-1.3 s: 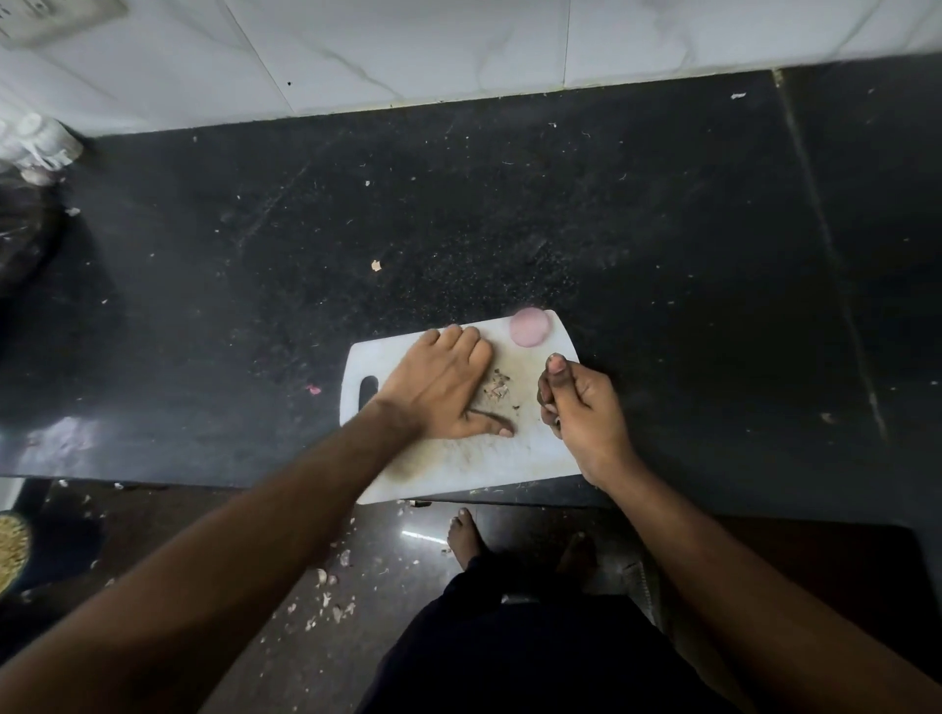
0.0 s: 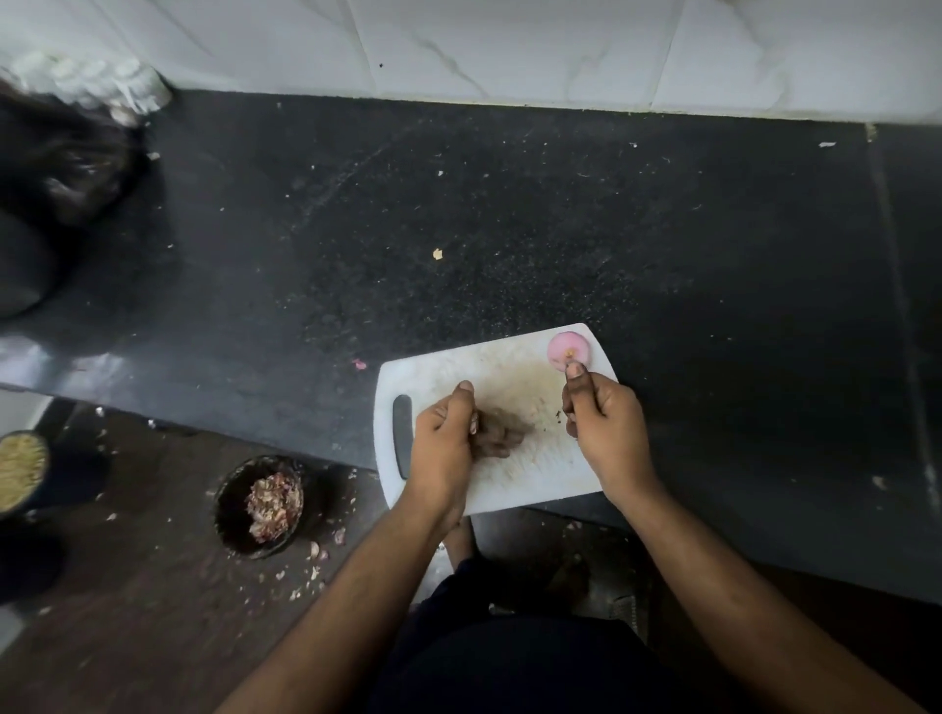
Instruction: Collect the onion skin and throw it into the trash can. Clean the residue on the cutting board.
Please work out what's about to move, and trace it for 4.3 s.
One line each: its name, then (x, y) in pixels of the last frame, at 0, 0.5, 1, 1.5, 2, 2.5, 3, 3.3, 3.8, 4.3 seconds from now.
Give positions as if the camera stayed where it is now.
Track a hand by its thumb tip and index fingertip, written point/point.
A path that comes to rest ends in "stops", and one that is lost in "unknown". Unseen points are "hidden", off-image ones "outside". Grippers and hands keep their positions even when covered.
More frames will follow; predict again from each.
bunch of onion skin scraps: (487, 428) (356, 434) (116, 469) (38, 510) hidden hidden hidden hidden hidden hidden
bunch of onion skin scraps: hidden (446, 447) (168, 446) (32, 483) hidden hidden hidden hidden hidden hidden
left hand: (468, 382)/(500, 431) (346, 419)/(366, 429) (96, 470)/(103, 453) outside/(42, 488) outside/(28, 521) outside/(32, 502) (35, 472)/(111, 450) (156, 445)/(223, 431) (370, 449)/(404, 451) (470, 431)/(461, 403)
right hand: (572, 364)/(571, 415) (436, 400)/(432, 431) (163, 410)/(138, 431) (44, 460)/(4, 475) (53, 444)/(57, 475) (41, 439)/(64, 461) (123, 399)/(126, 430) (269, 397)/(255, 425) (508, 425)/(467, 446) (556, 397)/(524, 410)

